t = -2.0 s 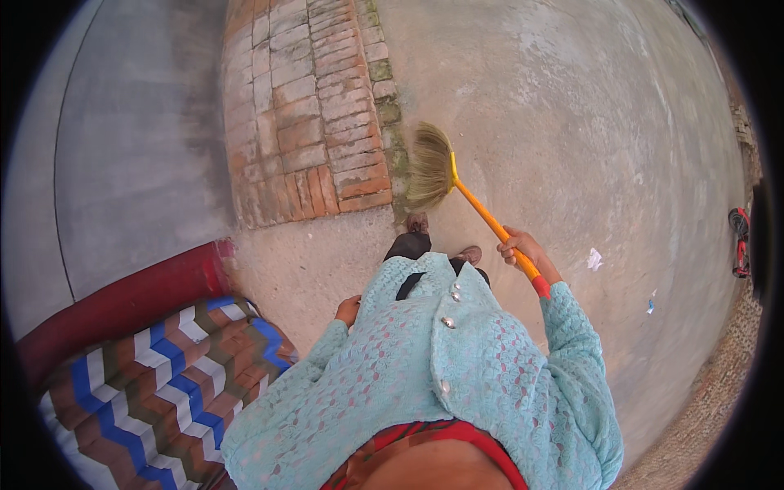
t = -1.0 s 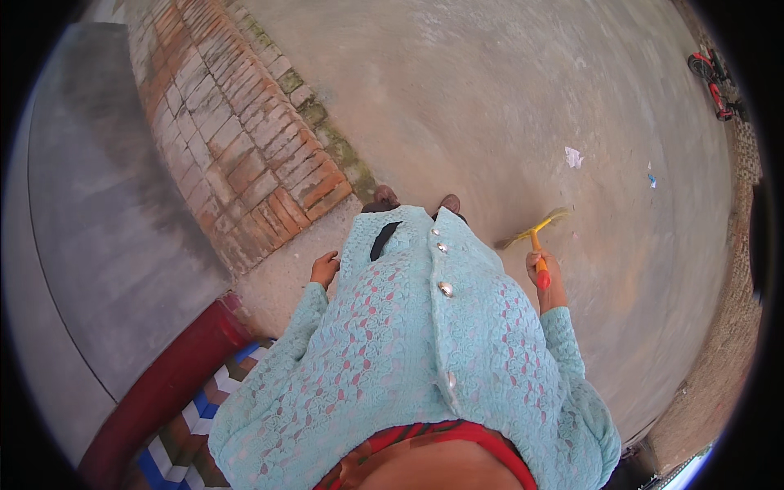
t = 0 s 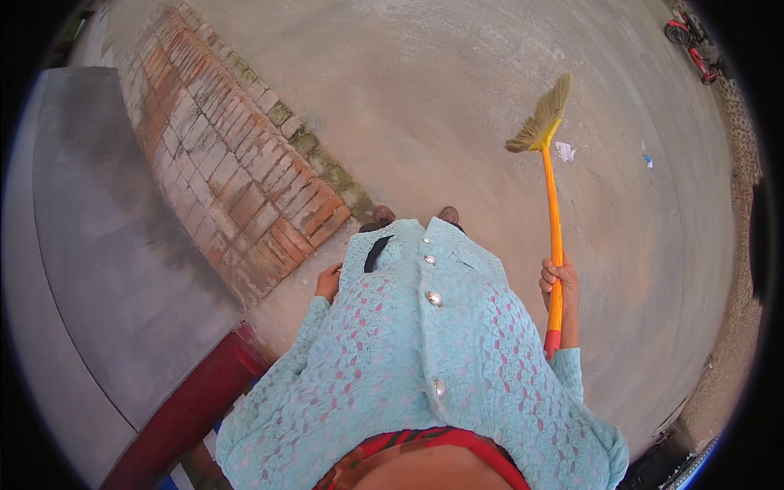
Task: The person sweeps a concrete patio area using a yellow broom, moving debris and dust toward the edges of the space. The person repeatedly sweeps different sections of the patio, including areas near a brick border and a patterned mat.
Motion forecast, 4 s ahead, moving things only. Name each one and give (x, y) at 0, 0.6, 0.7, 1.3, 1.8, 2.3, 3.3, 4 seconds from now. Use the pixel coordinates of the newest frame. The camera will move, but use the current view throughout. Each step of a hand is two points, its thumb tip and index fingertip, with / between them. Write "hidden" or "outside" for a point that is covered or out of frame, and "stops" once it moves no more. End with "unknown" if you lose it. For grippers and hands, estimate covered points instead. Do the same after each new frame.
yellow broom with orange handle: (551, 194) (491, 173) (480, 157) (578, 238) (597, 297) (585, 161) (655, 253) (654, 155)
crumpled white paper: (565, 151) (565, 151) (565, 151) (565, 151) (565, 151) (550, 100) (513, 49) (513, 49)
left hand: (341, 272)/(343, 264) (330, 282)/(329, 274) (332, 280)/(330, 271) (340, 229)/(341, 222) (360, 243)/(360, 235) (397, 238)/(392, 231) (457, 171)/(453, 159) (548, 136)/(537, 129)
right hand: (551, 266)/(556, 240) (493, 192)/(490, 187) (485, 179)/(481, 172) (564, 290)/(572, 272) (596, 295)/(596, 295) (582, 181)/(581, 177) (643, 262)/(643, 261) (657, 200)/(649, 186)

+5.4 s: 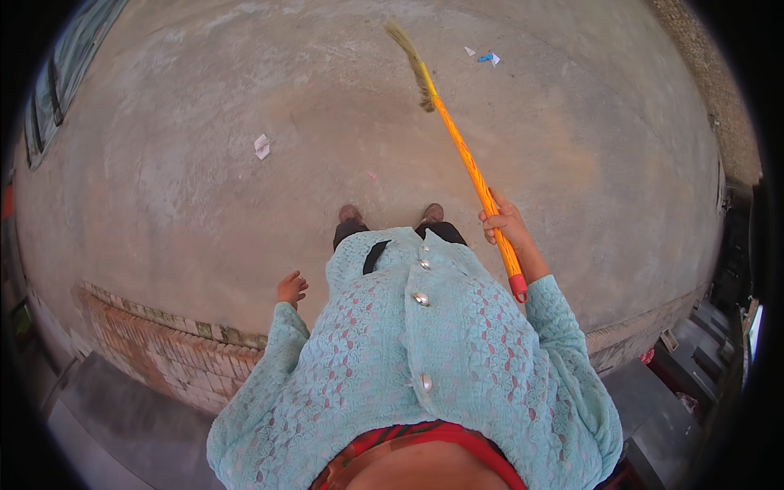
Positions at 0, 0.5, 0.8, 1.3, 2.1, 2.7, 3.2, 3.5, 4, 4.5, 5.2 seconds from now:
yellow broom with orange handle: (459, 145) (531, 155) (472, 118) (520, 64) (479, 52) (550, 24) (523, 44) (453, 27) (369, 1) (492, 29) (372, 1)
blue wrapper: (484, 58) (484, 58) (484, 58) (484, 58) (484, 58) (484, 58) (484, 58) (484, 58) (295, 35) (265, 60) (265, 60)
white triangular paper scrap: (495, 60) (495, 60) (495, 60) (495, 60) (457, 16) outside outside outside outside outside (319, 9)
left hand: (301, 279)/(299, 272) (329, 290)/(325, 285) (344, 288)/(339, 283) (377, 194)/(371, 191) (380, 197)/(373, 196) (565, 63)/(560, 75) (515, 61)/(512, 63) (442, 63)/(440, 66) (390, 62)/(381, 62) (482, 65)/(478, 66) (389, 40)/(385, 41)
right hand: (489, 224)/(491, 189) (524, 171)/(526, 171) (478, 145)/(474, 138) (564, 128)/(551, 106) (497, 82)/(491, 76) (536, 53)/(538, 49) (557, 91)/(553, 93) (540, 107)/(536, 108) (532, 123)/(528, 121) (540, 128)/(536, 125) (545, 139)/(542, 136)

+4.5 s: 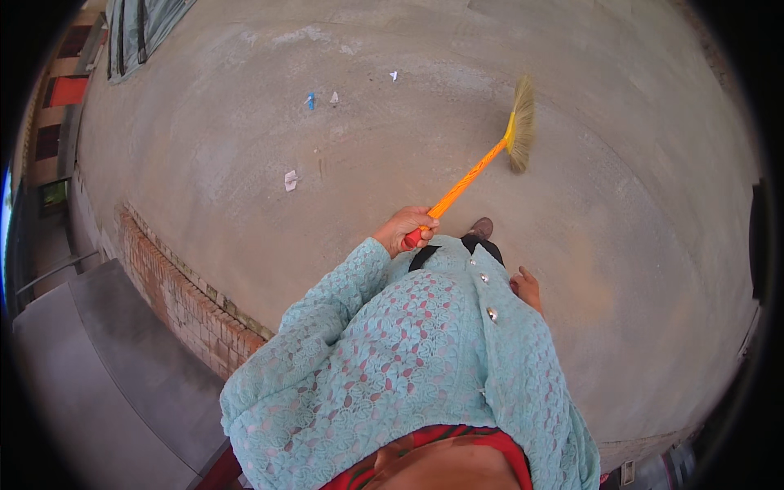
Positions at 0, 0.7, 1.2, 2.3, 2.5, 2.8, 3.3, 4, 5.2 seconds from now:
yellow broom with orange handle: (475, 171) (346, 122) (493, 124) (392, 77) (394, 52) (490, 38) (563, 73) outside outside
white triangular paper scrap: (393, 76) (354, 73) (330, 78) stops
left hand: (435, 221)/(437, 217) (348, 175)/(347, 173) (431, 201)/(434, 193) (383, 131)/(382, 131) (374, 124)/(375, 119) (454, 93)/(458, 92) (534, 93)/(533, 97) (507, 20)/(500, 23) (473, 24)/(466, 25)
right hand: (515, 277)/(519, 268) (517, 289)/(521, 281) (514, 293)/(517, 285) (576, 224)/(575, 218) (588, 192)/(587, 186) (589, 221)/(588, 218) (609, 169)/(604, 167) (616, 151)/(611, 151) (613, 157)/(609, 155)

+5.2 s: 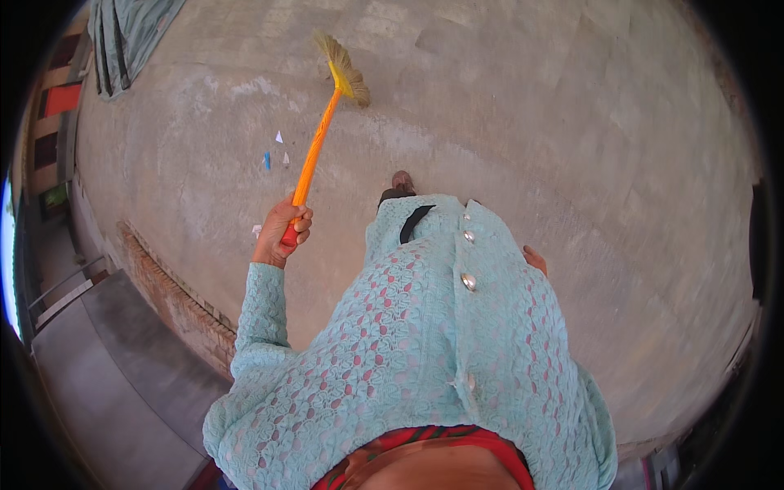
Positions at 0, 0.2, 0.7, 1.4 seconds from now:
yellow broom with orange handle: (321, 132) (390, 138) (451, 185) (312, 137)
left hand: (303, 208)/(307, 195) (330, 223)/(342, 208) (399, 211)/(401, 213) (302, 215)/(306, 196)
right hand: (523, 255)/(525, 247) (523, 258)/(525, 247) (522, 264)/(524, 257) (497, 177)/(497, 164)

